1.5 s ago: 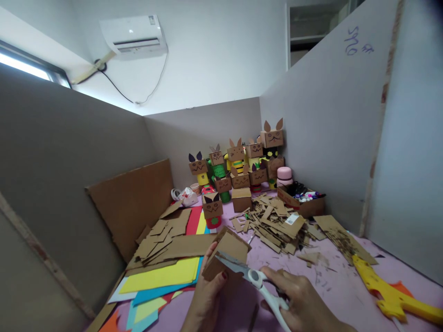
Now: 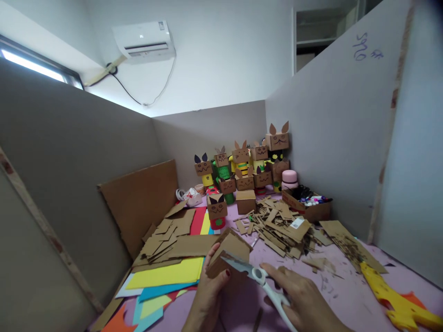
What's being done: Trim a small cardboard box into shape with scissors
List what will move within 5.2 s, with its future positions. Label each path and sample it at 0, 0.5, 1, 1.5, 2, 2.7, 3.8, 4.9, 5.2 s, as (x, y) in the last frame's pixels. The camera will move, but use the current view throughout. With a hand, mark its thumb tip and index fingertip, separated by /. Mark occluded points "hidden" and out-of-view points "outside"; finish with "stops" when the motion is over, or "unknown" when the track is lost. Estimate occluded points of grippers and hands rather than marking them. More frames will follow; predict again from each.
small cardboard box: (229, 257) (230, 259) (223, 256) (224, 255) (239, 261) (241, 263) (224, 255) stops
white-handled scissors: (259, 276) (261, 275) (263, 274) (263, 277) (263, 275) (265, 276) (274, 256) (264, 267) (263, 270)
left hand: (229, 270)/(218, 244) (230, 268)/(218, 245) (221, 261)/(211, 243) (227, 264)/(211, 244) (242, 276)/(225, 251) (242, 277)/(228, 250) (230, 266)/(215, 246) (232, 272)/(233, 262) (240, 277)/(242, 276)
right hand: (279, 298)/(259, 270) (290, 303)/(262, 259) (276, 302)/(263, 259) (277, 304)/(262, 265) (282, 299)/(261, 262) (278, 301)/(263, 279) (272, 274)/(269, 250) (290, 276)/(264, 255) (285, 275)/(262, 257)

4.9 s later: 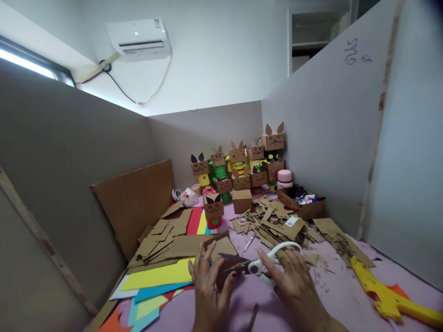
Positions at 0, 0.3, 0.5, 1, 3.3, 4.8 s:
white-handled scissors: (259, 266) (258, 268) (258, 268) (279, 244) (277, 240) (277, 250)
left hand: (228, 271)/(229, 261) (235, 275)/(237, 275) (233, 273)/(235, 278) (232, 276)/(235, 273) (226, 327)/(217, 295) (219, 267)/(209, 244)
right hand: (284, 273)/(259, 253) (279, 273)/(257, 256) (280, 272)/(258, 256) (291, 266)/(280, 234) (279, 255)/(280, 231) (266, 259)/(266, 245)

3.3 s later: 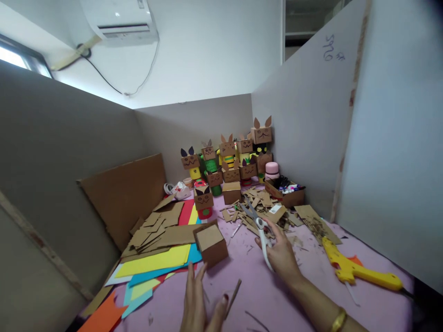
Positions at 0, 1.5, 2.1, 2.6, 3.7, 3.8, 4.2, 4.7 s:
small cardboard box: (210, 244) (212, 246) (224, 254) (224, 253) (221, 253) (223, 254) (229, 256) (207, 250)
white-handled scissors: (260, 226) (258, 234) (246, 250) (245, 250) (251, 248) (250, 248) (255, 243) (249, 245)
left hand: (212, 300)/(205, 275) (205, 251)/(198, 233) (221, 270)/(206, 238) (220, 266)/(223, 261) (204, 253)/(213, 239) (205, 252)/(220, 241) (206, 254)/(227, 243) (189, 249)/(198, 241)
right hand: (261, 239)/(263, 218) (248, 242)/(250, 231) (238, 276)/(243, 232) (242, 276)/(244, 237) (242, 268)/(249, 235) (242, 267)/(247, 237) (245, 252)/(249, 234) (242, 264)/(241, 240)

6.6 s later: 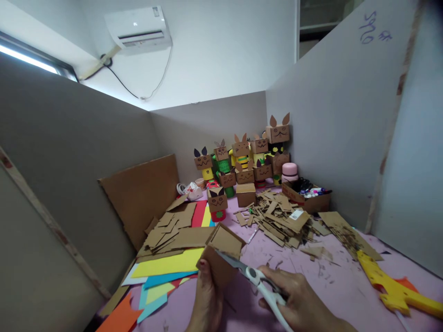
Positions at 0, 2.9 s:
right hand: (263, 304)/(260, 295) (267, 303)/(257, 279)

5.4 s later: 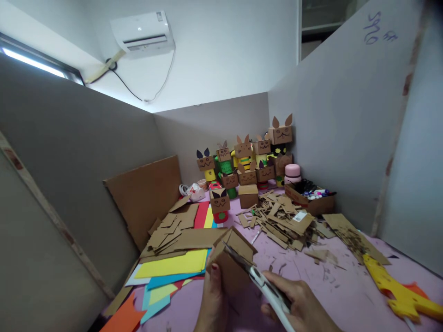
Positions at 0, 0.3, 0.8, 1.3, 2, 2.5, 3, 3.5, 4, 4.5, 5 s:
small cardboard box: (231, 259) (222, 256) (219, 262) (220, 256) (223, 260) (224, 260) (224, 260) (206, 251) (227, 256) (248, 263) (238, 265)
white-handled scissors: (258, 278) (284, 247) (274, 254) (269, 264) (264, 266) (266, 266) (266, 268) (264, 267) (271, 256) (277, 257) (274, 267)
left hand: (214, 261)/(225, 246) (203, 256)/(217, 243) (219, 264)/(233, 254) (206, 254)/(223, 248) (202, 257)/(217, 246) (204, 257)/(218, 246) (204, 257)/(218, 247) (191, 254)/(195, 241) (236, 273)/(202, 245) (227, 268)/(231, 268) (231, 269)/(235, 256)
right hand: (262, 312)/(256, 297) (281, 254)/(269, 253) (278, 264)/(265, 261) (263, 282)/(261, 260) (269, 291)/(261, 258) (269, 290)/(262, 265) (270, 291)/(263, 269) (269, 292)/(262, 262) (268, 270)/(260, 260) (268, 273)/(262, 250) (266, 286)/(262, 250)

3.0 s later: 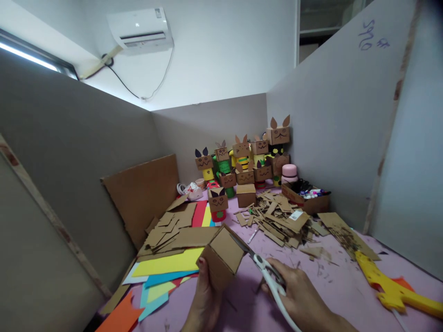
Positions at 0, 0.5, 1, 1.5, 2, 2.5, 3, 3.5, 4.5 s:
small cardboard box: (221, 257) (204, 249) (224, 253) (245, 260) (235, 263) (212, 251) (219, 251) (219, 252) (224, 254)
white-handled scissors: (262, 265) (260, 264) (267, 253) (273, 254) (270, 263) (255, 272) stops
left hand: (201, 254)/(216, 246) (188, 252)/(193, 239) (233, 270)/(200, 243) (225, 265)/(229, 265) (229, 266)/(232, 253) (215, 256)/(211, 245) (222, 260)/(215, 245) (222, 262)/(217, 246) (227, 266)/(223, 245)
right hand: (266, 287)/(259, 266) (265, 288)/(259, 259) (264, 266)/(257, 258) (265, 269)/(259, 248) (262, 281)/(258, 248) (259, 307)/(249, 268) (263, 305)/(253, 279) (264, 305)/(259, 290) (265, 299)/(254, 276)

